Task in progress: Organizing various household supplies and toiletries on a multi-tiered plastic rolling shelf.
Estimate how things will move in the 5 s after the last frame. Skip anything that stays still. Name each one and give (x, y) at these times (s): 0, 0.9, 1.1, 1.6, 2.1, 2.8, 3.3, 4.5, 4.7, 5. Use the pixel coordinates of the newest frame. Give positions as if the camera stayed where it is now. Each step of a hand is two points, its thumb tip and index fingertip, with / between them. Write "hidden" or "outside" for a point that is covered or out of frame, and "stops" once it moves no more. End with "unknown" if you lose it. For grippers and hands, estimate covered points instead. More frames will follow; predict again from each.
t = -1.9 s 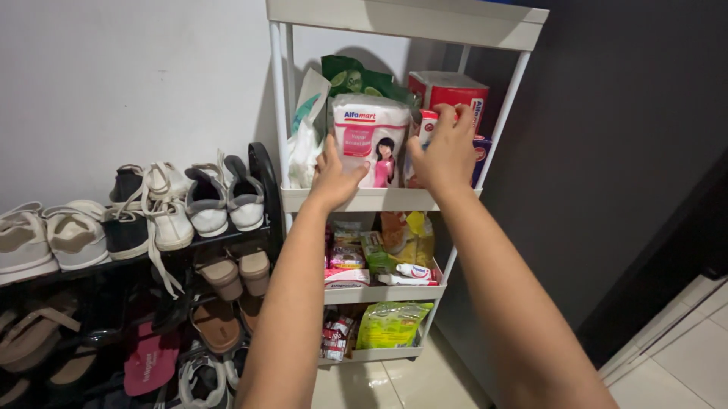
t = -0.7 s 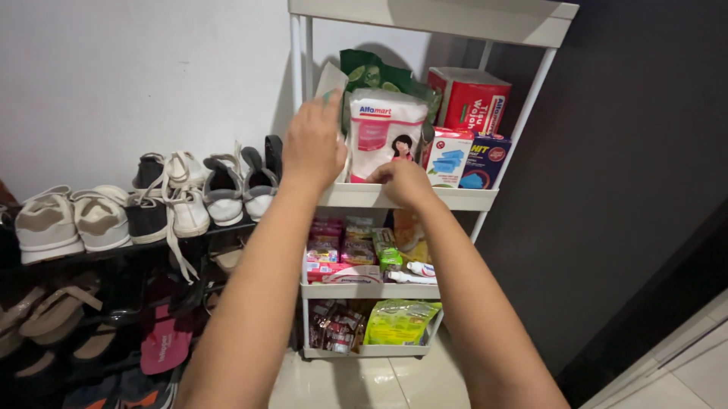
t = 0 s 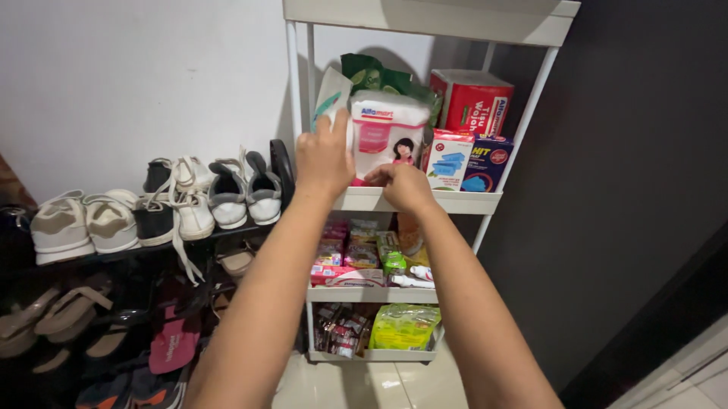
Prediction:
white and pink Alfamart cotton pack: (387, 139) (350, 154) (311, 152) stops
stack of white wrapped sanitary pads: (345, 153) (327, 87) (338, 99) (381, 130) (373, 131) (359, 132) (353, 125) (327, 128) (296, 119) (306, 124)
white wrapped pad with green print: hidden hidden hidden hidden hidden hidden hidden (389, 123) (376, 144) (397, 143)
left hand: (346, 153)/(342, 111) (315, 104)/(282, 71) (330, 115)/(295, 79) (390, 146)/(379, 133) (378, 140)/(365, 143) (366, 144)/(346, 130) (354, 135)/(337, 129) (333, 130)/(317, 130) (290, 128)/(274, 122) (300, 129)/(281, 122)
right hand: (388, 184)/(369, 180) (360, 159)/(382, 136) (401, 130)/(402, 115) (405, 116)/(408, 97) (397, 139)/(420, 122) (408, 155)/(409, 147) (388, 128)/(393, 129) (387, 135)/(399, 119) (395, 134)/(383, 135) (408, 135)/(426, 128)

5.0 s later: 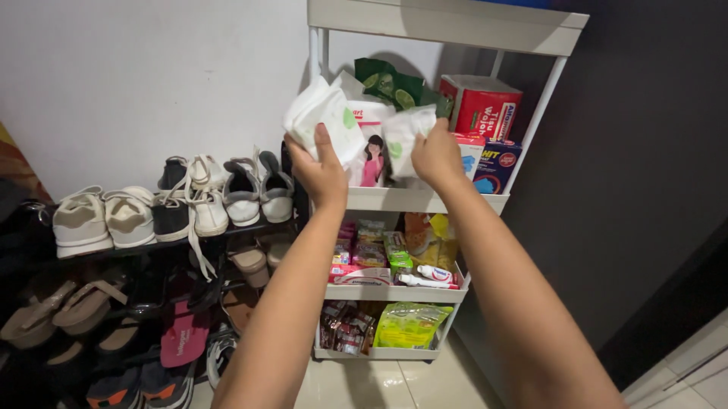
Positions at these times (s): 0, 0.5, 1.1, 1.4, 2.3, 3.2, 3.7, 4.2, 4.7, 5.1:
white and pink Alfamart cotton pack: (367, 148) (367, 148) (367, 148) (367, 148) (367, 148) (367, 148) (361, 127) (382, 139) (367, 125) (367, 125)
white and red box with blue mat picture: (470, 157) (470, 157) (470, 157) (470, 157) (470, 157) (470, 157) (470, 157) (470, 157) (470, 157) (442, 149)
stack of white wrapped sanitary pads: (324, 122) (338, 132) (316, 125) (315, 125) (411, 110) (403, 143) (400, 157) (396, 163) (402, 164) (408, 165)
white wrapped pad with green print: (407, 141) (390, 168) (400, 171) (400, 171) (400, 171) hidden hidden hidden hidden hidden
white wrapped pad with green print: hidden hidden (403, 114) (419, 118) hidden hidden hidden hidden hidden hidden
left hand: (320, 126)/(301, 120) (337, 130)/(322, 127) (310, 131)/(291, 123) (306, 132)/(291, 125) (377, 148)/(369, 131) (386, 205)/(375, 170) (376, 178)/(380, 146) (358, 121)/(372, 106) (388, 166)/(396, 143) (387, 158)/(378, 164)
right hand: (418, 133)/(435, 127) (395, 176)/(408, 167) (406, 117)/(415, 105) (423, 126)/(453, 94) (408, 114)/(442, 75) (395, 159)/(401, 152) (392, 173)/(395, 150) (385, 179)/(399, 155) (398, 173)/(401, 159) (443, 159)/(463, 141)

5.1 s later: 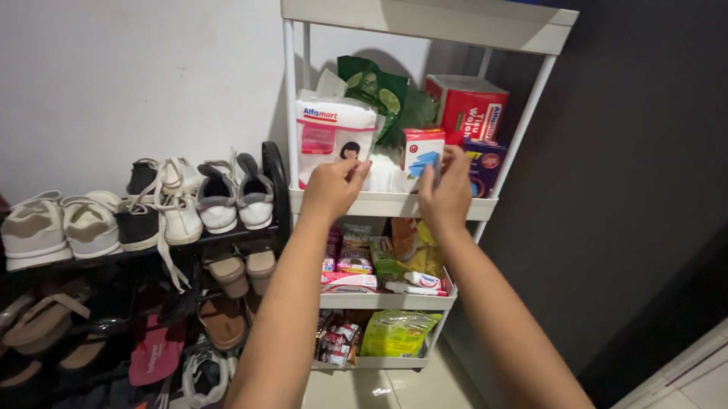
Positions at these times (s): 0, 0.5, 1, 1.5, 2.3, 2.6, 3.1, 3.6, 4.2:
white and red box with blue mat picture: (422, 159) (420, 160) (429, 163) (429, 163) (429, 163) (424, 162) (427, 162) (474, 141) (479, 140)
dark blue HIT box: (482, 168) (482, 168) (473, 164) (470, 163) (351, 144) stops
left hand: (368, 165)/(358, 172) (382, 182)/(357, 184) (379, 180)/(358, 184) (378, 172)/(360, 178) (365, 173)/(357, 159) (362, 164)/(358, 154) stops
right hand: (427, 167)/(447, 147) (407, 183)/(437, 163) (451, 165)/(497, 144) (449, 160)/(496, 141) (373, 137)/(412, 97) (405, 164)/(446, 134) (402, 168)/(449, 136) (449, 145)/(521, 110) (455, 142)/(502, 110)

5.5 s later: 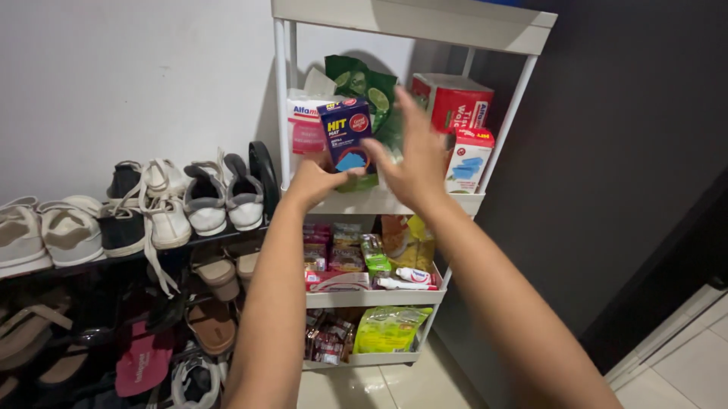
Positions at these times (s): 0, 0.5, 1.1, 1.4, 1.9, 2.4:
dark blue HIT box: (349, 144) (437, 112) (422, 160) (416, 161) (407, 160) (414, 159)
right hand: (365, 146)/(402, 88) (436, 112)/(467, 66) (436, 155)/(429, 132) (433, 163)/(419, 128) (423, 155)/(407, 127) (422, 149)/(420, 126)

